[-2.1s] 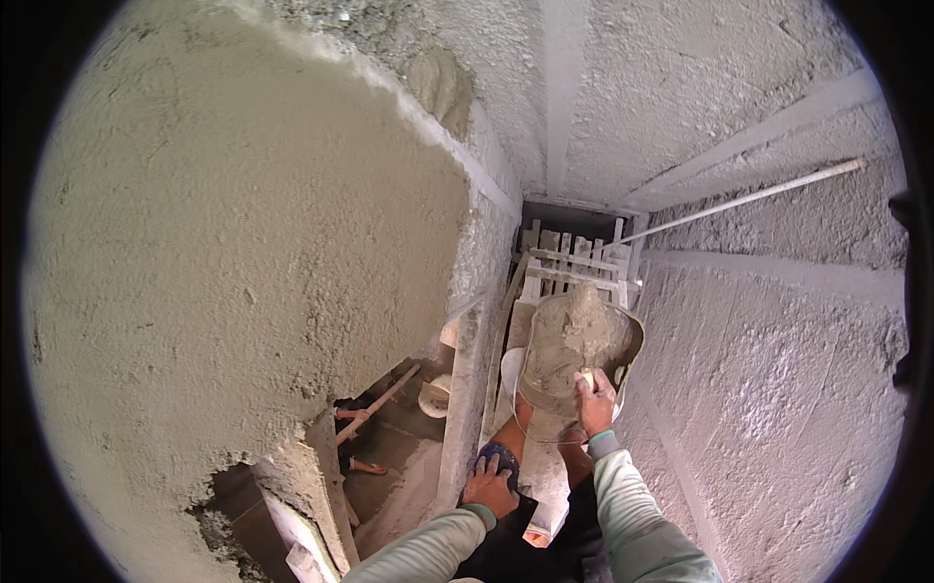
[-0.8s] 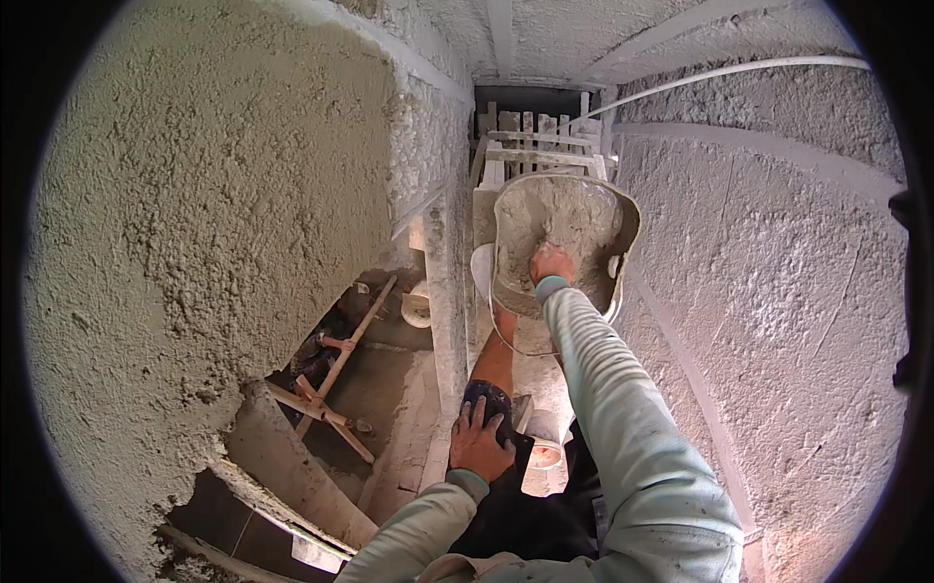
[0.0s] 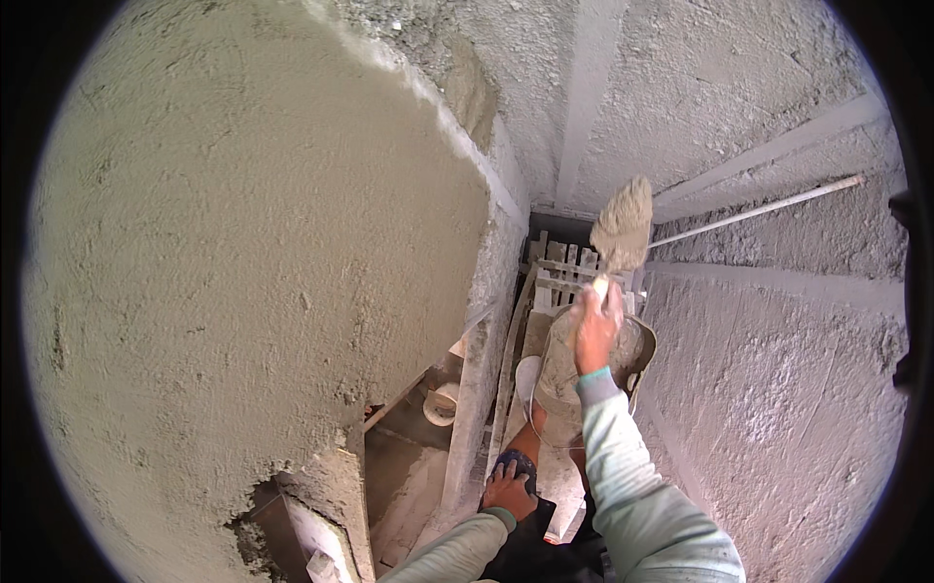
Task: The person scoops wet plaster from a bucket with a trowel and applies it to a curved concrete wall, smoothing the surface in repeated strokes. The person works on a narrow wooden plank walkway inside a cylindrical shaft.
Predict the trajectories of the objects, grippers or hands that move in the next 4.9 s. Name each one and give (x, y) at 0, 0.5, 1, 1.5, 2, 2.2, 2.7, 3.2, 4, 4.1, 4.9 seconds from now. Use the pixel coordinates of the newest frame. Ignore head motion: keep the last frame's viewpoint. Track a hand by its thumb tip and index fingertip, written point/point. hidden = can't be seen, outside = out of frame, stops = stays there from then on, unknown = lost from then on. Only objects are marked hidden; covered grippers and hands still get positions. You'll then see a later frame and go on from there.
metal trowel with wooden handle: (616, 257) (503, 196) (507, 175) (494, 141) (467, 95) (454, 83) (467, 160) (456, 137) (603, 386) (589, 399) (589, 387)
left hand: (532, 495)/(526, 473) (538, 495)/(534, 474) (529, 493)/(525, 473) (526, 493)/(520, 474) (533, 494)/(525, 475) (534, 495)/(527, 474) (533, 491)/(528, 472) (535, 496)/(527, 475) (541, 518)/(538, 501) (541, 520)/(539, 503) (537, 505)/(530, 484)
right hand: (587, 288)/(597, 278) (470, 243)/(495, 228) (497, 192)/(502, 199) (497, 147)/(507, 153) (469, 113)/(493, 110) (457, 101)/(480, 94) (482, 178)/(502, 159) (467, 161)/(484, 149) (582, 419)/(588, 418) (576, 419)/(581, 413) (590, 420)/(596, 409)

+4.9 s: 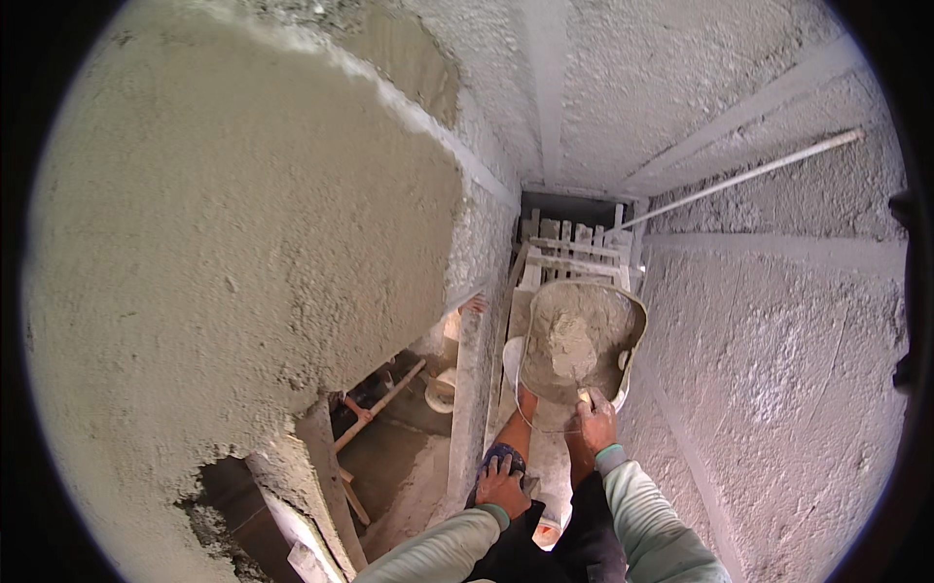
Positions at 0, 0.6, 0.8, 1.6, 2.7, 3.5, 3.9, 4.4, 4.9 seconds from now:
metal trowel with wooden handle: (575, 367) (404, 29) (485, 133) (554, 377) (485, 234) (556, 358) (599, 317) (398, 3) (464, 112)
left hand: (525, 494)/(518, 472) (508, 471)/(500, 453) (513, 473)/(506, 454) (516, 498)/(512, 478) (516, 474)/(510, 455) (513, 492)/(509, 472) (524, 483)/(516, 462) (482, 513)/(470, 490) (508, 509)/(491, 473)
right hand: (577, 402)/(584, 390) (393, 90)/(428, 61) (449, 210)/(477, 187) (544, 388)/(546, 387) (455, 299)/(479, 278) (558, 373)/(558, 377) (590, 364)/(595, 347) (387, 51)/(420, 31) (457, 121)/(468, 132)

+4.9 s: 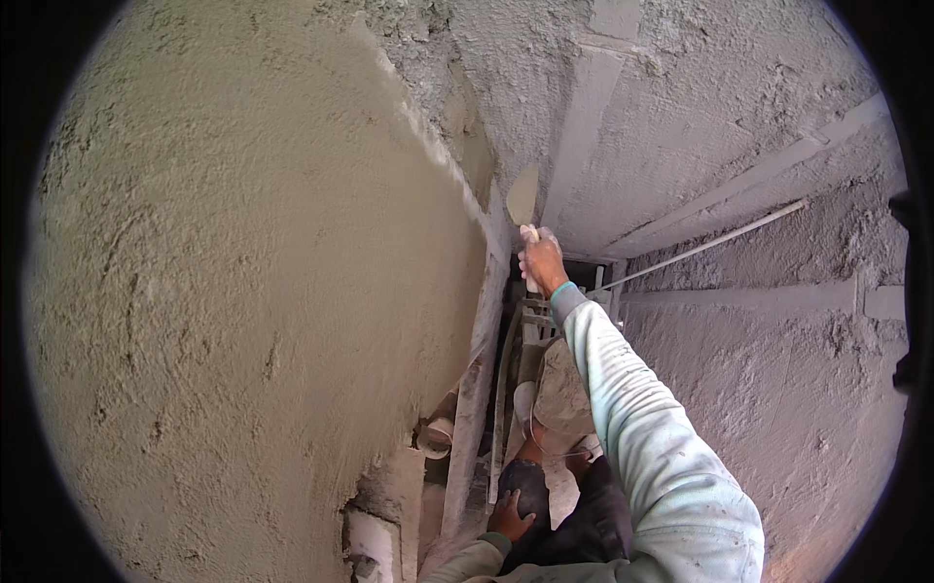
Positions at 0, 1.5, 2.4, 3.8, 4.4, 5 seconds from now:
metal trowel with wooden handle: (522, 216) (478, 138) (466, 181) (571, 392) (571, 420) (564, 407)
left hand: (534, 515)/(517, 489) (534, 508)/(512, 481) (535, 510)/(512, 482) (550, 518)/(538, 492) stops
right hand: (520, 224)/(522, 229) (490, 142)/(481, 162) (482, 200)/(482, 210) (556, 411)/(560, 413) (571, 425)/(573, 425) (559, 412)/(566, 417)

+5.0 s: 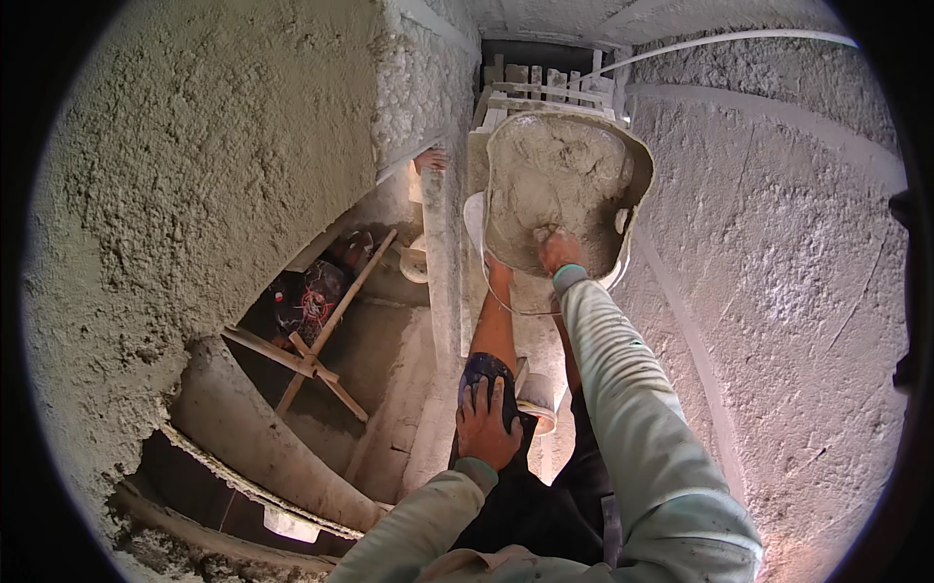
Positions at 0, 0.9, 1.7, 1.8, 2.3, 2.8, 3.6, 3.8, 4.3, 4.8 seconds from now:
metal trowel with wooden handle: (543, 230) hidden (568, 250) (578, 230) (535, 204) (593, 152) (436, 79) (569, 232) (543, 218) (569, 151)
left hand: (515, 421)/(498, 380) (474, 418)/(450, 380) (502, 414)/(466, 366) (503, 418)/(467, 371) (503, 427)/(470, 382) (505, 399)/(468, 351) (500, 391)/(461, 345) (506, 408)/(474, 361) (504, 421)/(478, 373) (498, 388)/(463, 340)
right hand: (535, 238)/(548, 244) outside (564, 273)/(576, 268) (574, 260)/(581, 259) (529, 210)/(536, 207) (585, 205)/(580, 195) (436, 176)/(472, 140) (560, 264)/(573, 265) (532, 231)/(541, 229) (570, 208)/(568, 188)

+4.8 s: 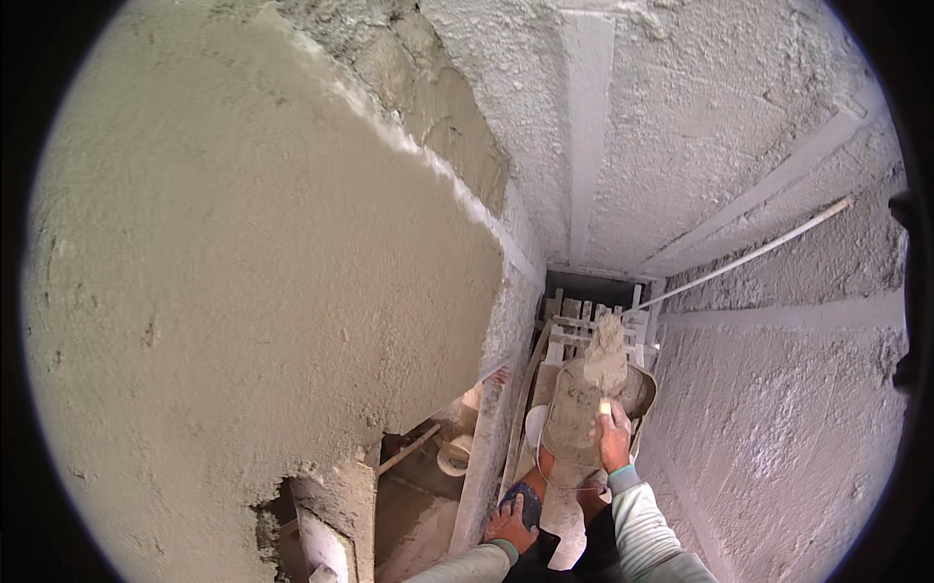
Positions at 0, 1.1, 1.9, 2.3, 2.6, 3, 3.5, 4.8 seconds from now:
metal trowel with wooden handle: (604, 382) (466, 125) (395, 111) (472, 133) (476, 107) (474, 108) (479, 99) (449, 200)
right hand: (601, 413)/(601, 402) (490, 127)/(475, 149) (411, 121)/(422, 142) (488, 134)/(493, 157) (489, 102)/(506, 124) (486, 98)/(506, 117) (488, 93)/(512, 103) (466, 191)/(466, 214)

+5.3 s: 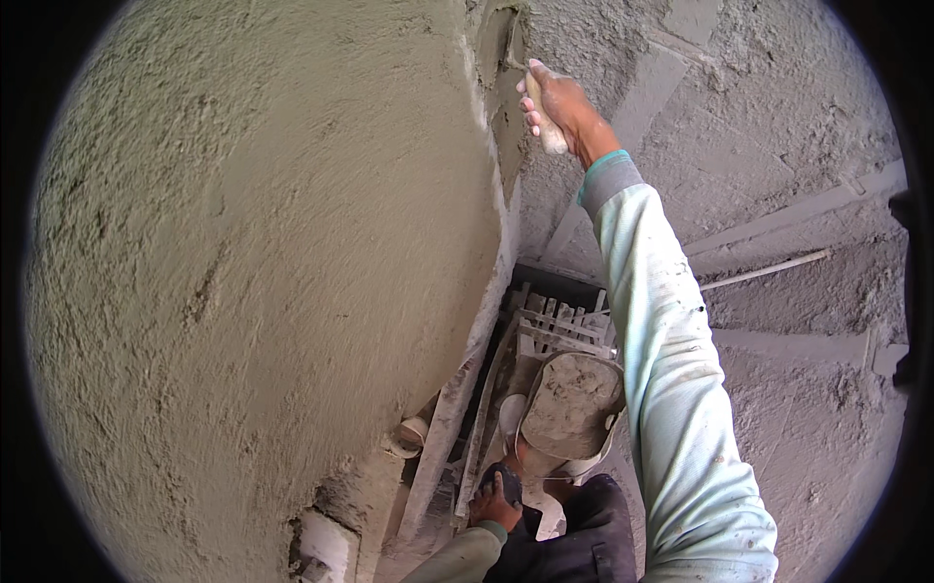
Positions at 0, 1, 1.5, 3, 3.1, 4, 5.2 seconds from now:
metal trowel with wooden handle: (515, 61) (590, 397) (573, 409) (564, 174) (580, 229) (548, 418) (557, 412)
left hand: (519, 505)/(496, 473) (520, 538)/(506, 505) (524, 541)/(510, 507) (494, 524)/(478, 499) (499, 524)/(484, 499) (519, 544)/(507, 509) (521, 538)/(509, 503)
right hand: (533, 63)/(521, 91) (581, 416)/(581, 419) (569, 424)/(574, 424) (494, 265)/(525, 247) (517, 316)/(541, 295) (539, 431)/(538, 432) (559, 423)/(559, 425)

